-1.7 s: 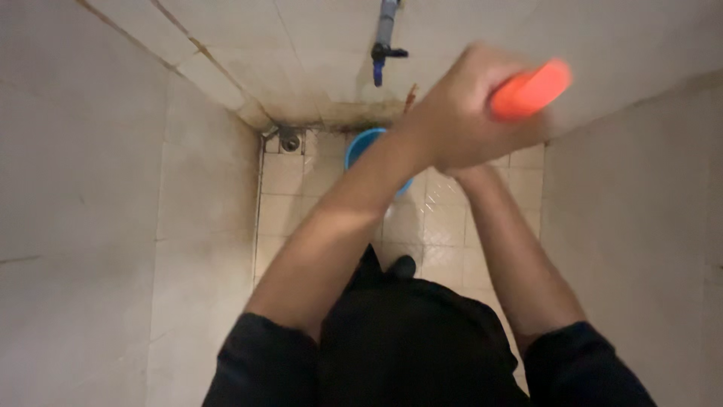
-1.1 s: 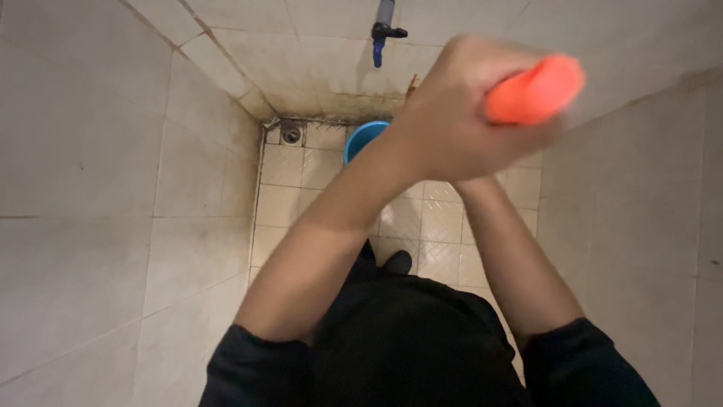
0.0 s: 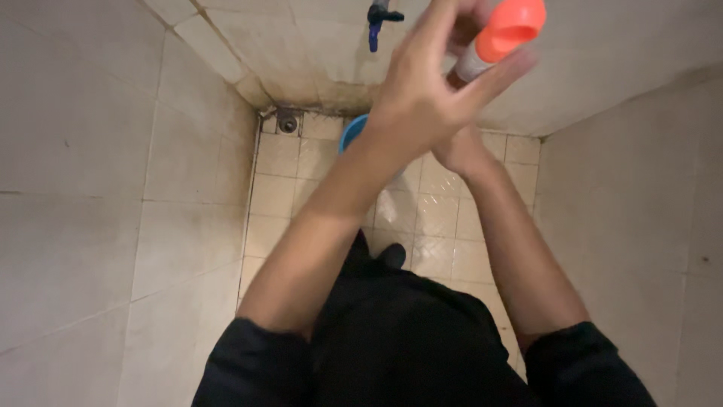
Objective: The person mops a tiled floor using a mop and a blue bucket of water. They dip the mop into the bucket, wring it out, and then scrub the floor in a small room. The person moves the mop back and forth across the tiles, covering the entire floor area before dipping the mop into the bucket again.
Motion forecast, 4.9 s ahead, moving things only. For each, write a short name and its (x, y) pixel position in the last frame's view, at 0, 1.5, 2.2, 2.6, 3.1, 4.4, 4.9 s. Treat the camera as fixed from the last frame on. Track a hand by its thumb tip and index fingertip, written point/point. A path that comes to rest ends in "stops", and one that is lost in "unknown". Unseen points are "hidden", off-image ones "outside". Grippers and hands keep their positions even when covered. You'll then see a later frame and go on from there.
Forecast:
mop with orange handle and grey strings: (471, 66) (392, 163) (353, 175) (355, 177) (351, 201) (321, 362) outside
left hand: (526, 69)/(501, 26) (388, 172)/(358, 168) (371, 245)/(353, 240) (350, 235)/(333, 234) (346, 274)/(325, 275) outside outside
right hand: (415, 111)/(411, 85) (392, 151)/(393, 151) (354, 206)/(362, 205) (333, 209)/(335, 204) (333, 231)/(338, 229) (248, 345)/(244, 335) outside

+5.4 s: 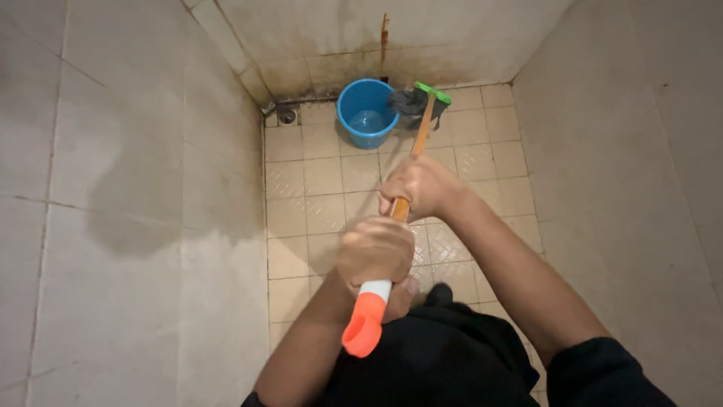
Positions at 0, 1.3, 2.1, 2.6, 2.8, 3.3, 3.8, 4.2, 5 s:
mop with orange handle and grey strings: (417, 149) (463, 240) (468, 203) (495, 142) (506, 126) (506, 167) (514, 201) (543, 142) (553, 163)
left hand: (409, 274)/(387, 280) (491, 339)/(478, 337) (495, 305)/(481, 297) (519, 204)/(510, 200) (526, 181)/(518, 179) (541, 263)/(528, 257) (535, 310)/(522, 296) (563, 218)/(555, 213) (597, 258)/(579, 252)
right hand: (386, 210)/(394, 208) (448, 291)/(445, 278) (453, 263)/(464, 261) (478, 200)/(484, 198) (485, 177)/(490, 176) (493, 229)/(502, 227) (499, 264)/(507, 261) (523, 200)/(530, 198) (541, 221)/(552, 220)

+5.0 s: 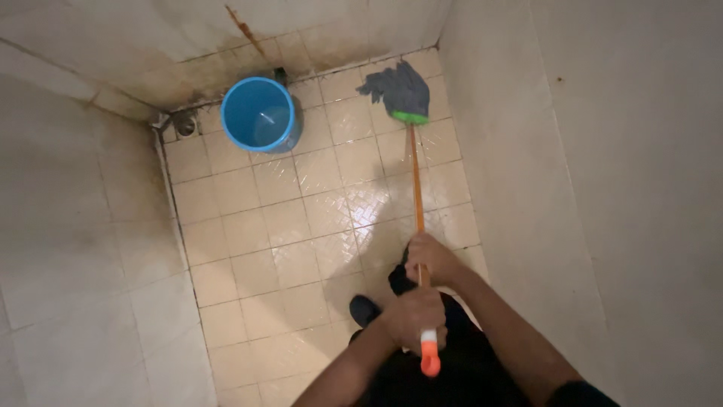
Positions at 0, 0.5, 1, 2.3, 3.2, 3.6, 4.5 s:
mop with orange handle and grey strings: (418, 203) (409, 265) (427, 186) (351, 299) (369, 167) (334, 259) (286, 277)
left hand: (447, 336)/(430, 330) outside (434, 299)/(426, 291) outside (392, 270)/(381, 266) (353, 375)/(338, 378) outside
right hand: (411, 272)/(421, 271) (400, 339)/(412, 342) (417, 246)/(423, 244) (348, 358)/(358, 354) (374, 225)/(378, 223) (342, 314)/(345, 309) (305, 343)/(309, 341)

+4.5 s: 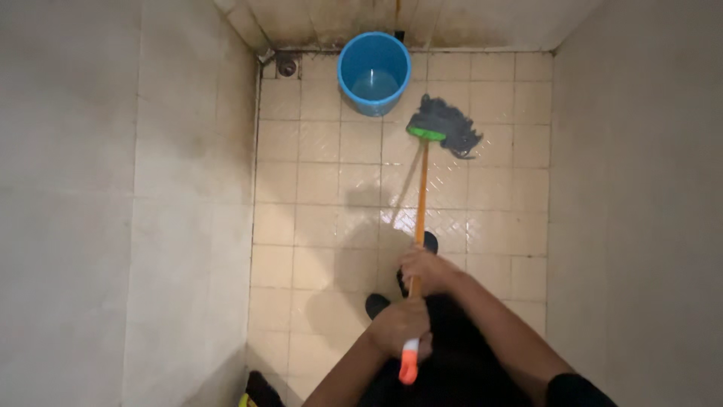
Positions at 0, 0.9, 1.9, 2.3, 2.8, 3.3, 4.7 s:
mop with orange handle and grey strings: (420, 215) (424, 198) (407, 193) (425, 134) (428, 171) (399, 291) (346, 306)
left hand: (429, 341)/(416, 338) (434, 313)/(422, 311) (430, 312)/(416, 310) (442, 235)/(433, 230) (454, 273)/(443, 271) outside outside
right hand: (408, 288)/(414, 287) (413, 267)/(412, 262) (407, 266)/(414, 263) (418, 202)/(423, 200) (421, 231)/(429, 227) (401, 356)/(404, 351) (365, 372)/(366, 365)

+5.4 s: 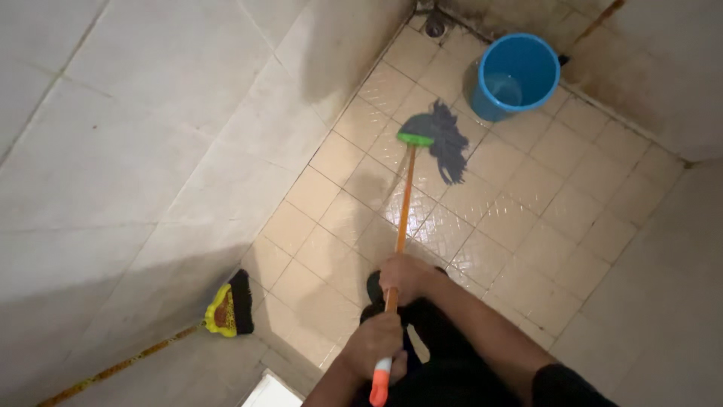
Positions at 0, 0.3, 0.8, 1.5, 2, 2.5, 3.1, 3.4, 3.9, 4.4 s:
mop with orange handle and grey strings: (402, 226) (396, 148) (389, 102) (355, 224) (353, 173) (358, 96) (347, 206) (331, 271) (310, 287) (334, 209)
left hand: (402, 355)/(390, 354) (392, 257)/(387, 252) (384, 196)/(374, 189) (357, 356)/(337, 358) (355, 278)/(340, 276) (349, 185)/(338, 181) (340, 315)/(322, 316) outside outside (330, 314)/(316, 313)
right hand: (390, 298)/(395, 292) (389, 220)/(388, 218) (381, 165)/(387, 162) (348, 302)/(356, 297) (349, 237)/(354, 233) (355, 159)/(357, 155) (336, 267)/(345, 262) (314, 341)/(318, 338) (305, 353)/(304, 348) (328, 262)/(330, 260)

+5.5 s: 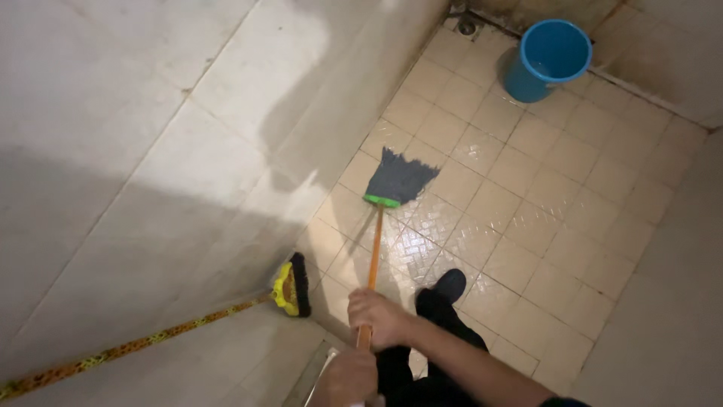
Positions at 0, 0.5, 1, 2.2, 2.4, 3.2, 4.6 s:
mop with orange handle and grey strings: (374, 262) (350, 289) (362, 220) (345, 365) (343, 372) (328, 360) (400, 306)
left hand: (379, 386)/(361, 386) (350, 405)/outside (362, 312)/(346, 314) outside outside outside outside
right hand: (361, 345)/(364, 334) (334, 374)/(338, 366) (352, 271)/(355, 272) outside outside outside (397, 370)/(408, 376)

